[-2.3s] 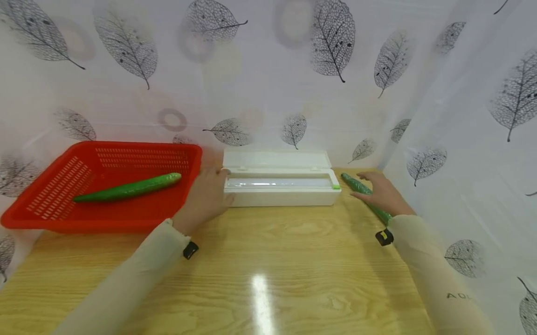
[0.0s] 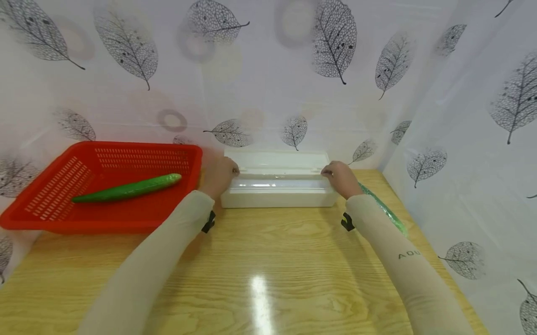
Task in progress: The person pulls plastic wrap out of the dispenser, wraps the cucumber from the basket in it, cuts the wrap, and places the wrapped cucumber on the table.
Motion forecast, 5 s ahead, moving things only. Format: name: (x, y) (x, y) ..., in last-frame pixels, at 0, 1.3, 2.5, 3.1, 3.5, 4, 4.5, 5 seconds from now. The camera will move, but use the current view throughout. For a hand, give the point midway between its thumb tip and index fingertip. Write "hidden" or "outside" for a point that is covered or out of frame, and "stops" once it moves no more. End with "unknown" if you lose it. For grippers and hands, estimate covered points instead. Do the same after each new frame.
clear plastic wrap sheet: (280, 180) (282, 175) (284, 171) (285, 168) (285, 168) (286, 169) (287, 188) (284, 226)
left hand: (238, 171) (234, 164) (231, 157) (229, 149) (229, 148) (227, 150) (228, 202) (230, 265)
right hand: (322, 175) (333, 165) (343, 156) (349, 149) (354, 148) (359, 148) (362, 197) (346, 256)

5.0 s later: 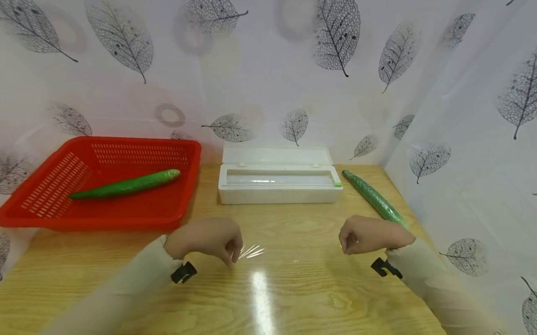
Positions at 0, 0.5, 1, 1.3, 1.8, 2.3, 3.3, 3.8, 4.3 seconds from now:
left hand: (230, 263) (229, 267) (236, 253) (237, 252) (235, 253) (234, 245) (140, 174) (139, 185) (137, 183)
right hand: (347, 254) (332, 260) (325, 249) (326, 249) (329, 247) (340, 188) (334, 173) stops

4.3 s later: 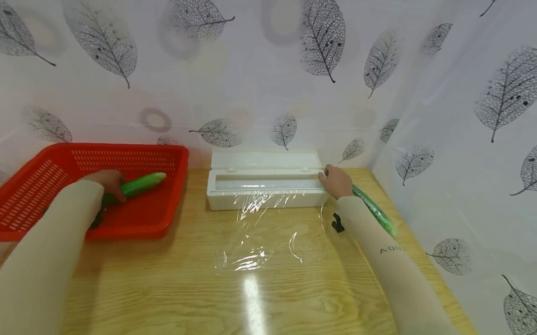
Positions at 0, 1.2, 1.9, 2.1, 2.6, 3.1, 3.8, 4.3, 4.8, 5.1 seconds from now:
green cucumber: (112, 193) (195, 173) (241, 206) (247, 213) (253, 219) (261, 232) (263, 241) (264, 242) (272, 241) (270, 240)
left hand: (122, 190) (210, 175) (255, 211) (260, 217) (264, 223) (247, 236) (249, 244) (253, 245) (271, 244) (272, 240)
right hand: (323, 176) (323, 175) (313, 175) (293, 196) (278, 220) (296, 230) (298, 241) (296, 243) (308, 240) (323, 257)

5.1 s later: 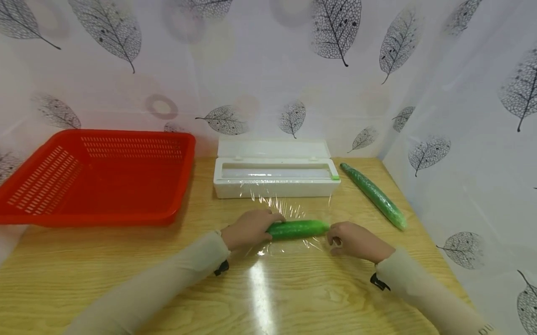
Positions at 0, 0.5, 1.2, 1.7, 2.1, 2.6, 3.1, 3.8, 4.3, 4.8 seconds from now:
clear plastic wrap sheet: (279, 219) (278, 217) (279, 211) (279, 209) stops
left hand: (279, 231) (280, 229) (282, 228) (282, 227) (284, 232) (280, 227) (279, 222) (275, 211) (255, 223) (246, 223)
right hand: (330, 249) (333, 250) (336, 235) (326, 219) (326, 219) (327, 218) (321, 211) (298, 227) stops

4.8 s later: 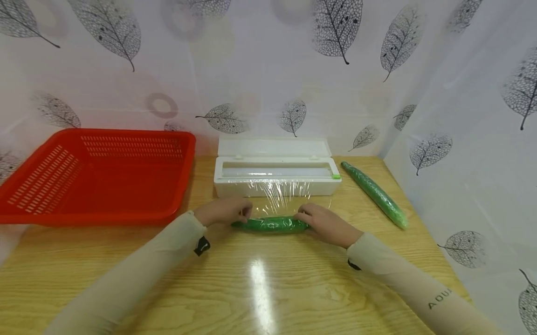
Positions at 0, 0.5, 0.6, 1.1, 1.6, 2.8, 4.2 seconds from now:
left hand: (246, 222) (252, 217) (253, 216) (253, 216) (270, 223) (275, 213) (277, 219)
right hand: (298, 226) (298, 226) (298, 226) (298, 225) (298, 224) (295, 220) (310, 213)

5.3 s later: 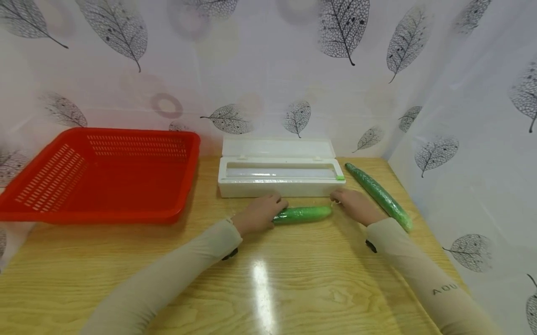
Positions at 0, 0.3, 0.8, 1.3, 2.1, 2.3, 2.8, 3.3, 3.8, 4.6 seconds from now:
green cucumber: (283, 216) (282, 216) (282, 211) (282, 208) (283, 206) (282, 206) (282, 205) (281, 204) (281, 202) (280, 200)
left hand: (281, 218) (280, 217) (281, 213) (275, 209) (262, 207) (245, 206) (245, 211) (256, 208) (261, 199) (260, 200)
right hand: (334, 203) (322, 211) (316, 211) (316, 208) (313, 205) (313, 206) (314, 206) (313, 206) (314, 204) (315, 202)

